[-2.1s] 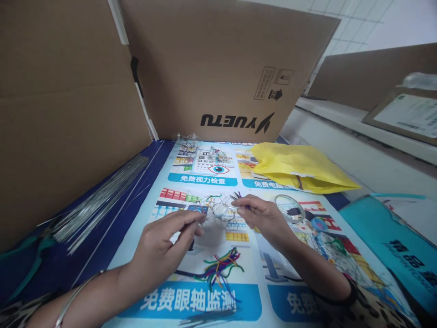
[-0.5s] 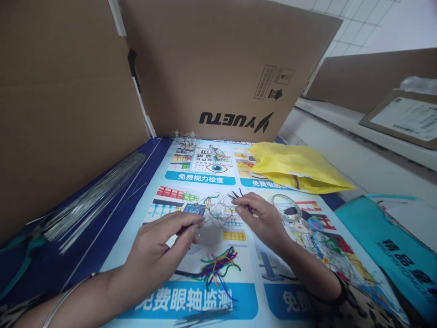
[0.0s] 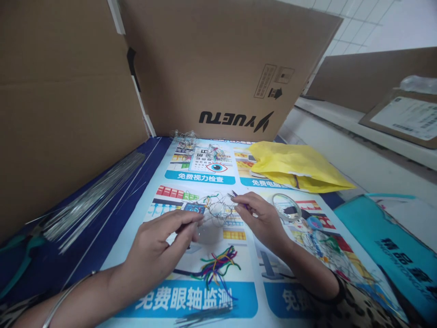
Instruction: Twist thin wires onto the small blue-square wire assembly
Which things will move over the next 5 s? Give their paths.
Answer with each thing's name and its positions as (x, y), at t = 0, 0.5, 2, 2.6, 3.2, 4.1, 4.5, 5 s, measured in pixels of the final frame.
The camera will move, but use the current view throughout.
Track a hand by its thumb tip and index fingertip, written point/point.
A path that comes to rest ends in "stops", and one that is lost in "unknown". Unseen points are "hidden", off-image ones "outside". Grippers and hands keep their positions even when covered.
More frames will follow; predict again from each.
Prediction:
left hand: (194, 225)/(204, 221) (194, 223)/(203, 220) (193, 223)/(203, 219) (194, 225)/(204, 220) (194, 231)/(206, 225) (196, 233)/(207, 231) stops
right hand: (238, 206)/(231, 201) (238, 206)/(232, 200) (240, 209)/(234, 204) (235, 224)/(228, 218) (229, 231)/(221, 221) (233, 236)/(225, 228) stops

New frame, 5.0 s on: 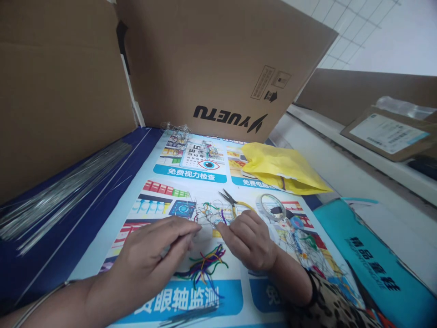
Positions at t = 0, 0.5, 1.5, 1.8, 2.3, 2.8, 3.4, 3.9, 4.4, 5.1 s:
tangled thin wire assembly with colored strands: (208, 214) (207, 215) (208, 223) (209, 223) (212, 208) (203, 201) (198, 200) (194, 201) stops
left hand: (188, 234)/(201, 231) (189, 234)/(201, 230) (199, 243)/(208, 238) (205, 238)/(207, 239) (208, 218)/(202, 219) (200, 213)/(193, 212) (201, 212)/(191, 213) (201, 218)/(191, 218) (203, 216)/(191, 217) (202, 218)/(194, 219)
right hand: (224, 234)/(219, 229) (222, 239)/(217, 230) (219, 242)/(216, 238) (216, 247)/(214, 239) (213, 245)/(210, 239) (212, 237)/(204, 231) (218, 233)/(205, 222) (224, 221)/(213, 212) (226, 219)/(217, 215) (214, 224)/(209, 223)

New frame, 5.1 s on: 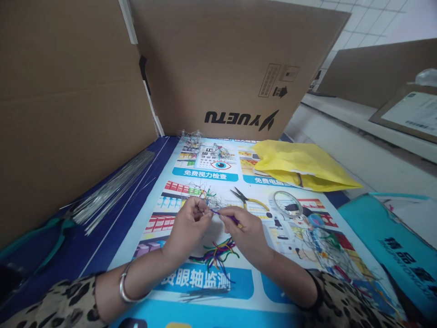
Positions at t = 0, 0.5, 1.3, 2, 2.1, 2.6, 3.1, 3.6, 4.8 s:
left hand: (212, 211)/(205, 211) (212, 218)/(209, 217) (214, 218)/(209, 219) (213, 223)/(210, 223) (213, 223)/(210, 223) (214, 226)/(210, 224) (215, 223)/(209, 222) stops
right hand: (223, 216)/(219, 215) (221, 220)/(216, 216) (224, 219)/(214, 215) (222, 233)/(213, 221) (222, 234)/(213, 222) (225, 241)/(214, 228) (227, 236)/(218, 228) (228, 229)/(221, 225) (225, 232)/(218, 231)

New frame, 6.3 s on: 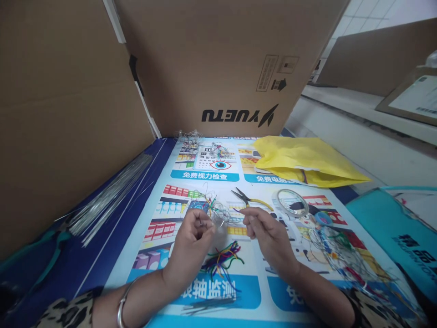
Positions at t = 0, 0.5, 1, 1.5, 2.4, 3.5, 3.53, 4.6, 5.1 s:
tangled thin wire assembly with colored strands: (214, 210) (216, 211) (218, 213) (220, 212) stops
left hand: (215, 225)/(208, 221) (217, 232)/(214, 229) (217, 233)/(216, 216) (218, 231)/(212, 223) (220, 232)/(210, 232) stops
right hand: (252, 216)/(243, 212) (232, 232)/(225, 226) (233, 234)/(223, 226) (231, 237)/(233, 216) (234, 237)/(232, 230) (235, 237)/(233, 236) (235, 237)/(233, 237) (237, 237)/(234, 240) (236, 237)/(234, 240)

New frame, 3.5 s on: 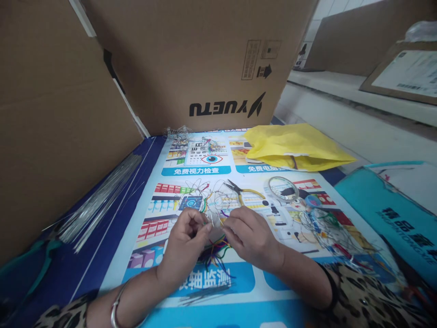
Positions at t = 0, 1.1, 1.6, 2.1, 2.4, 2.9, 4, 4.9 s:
left hand: (211, 224)/(200, 227) (211, 223)/(200, 227) (209, 223)/(199, 228) (210, 224)/(200, 227) (210, 223)/(203, 217) (210, 223)/(202, 205) (211, 222)/(202, 205) (209, 223)/(200, 212)
right hand: (226, 227)/(224, 227) (228, 227)/(226, 230) (227, 227)/(225, 231) (227, 228)/(226, 231) (226, 228)/(225, 229) (225, 229)/(226, 230) (223, 232)/(225, 233) (233, 212)/(237, 221)

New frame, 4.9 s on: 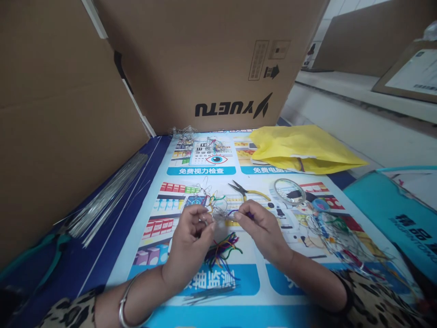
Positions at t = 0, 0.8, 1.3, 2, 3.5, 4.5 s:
left hand: (215, 223)/(206, 212) (208, 229)/(212, 233) (211, 231)/(213, 229) (210, 226)/(212, 225) (215, 235)/(220, 239) (219, 239)/(225, 227)
right hand: (238, 213)/(242, 222) (238, 217)/(236, 224) (233, 213)/(242, 220) (232, 213)/(233, 214) (226, 231)/(216, 227) (236, 224)/(228, 222)

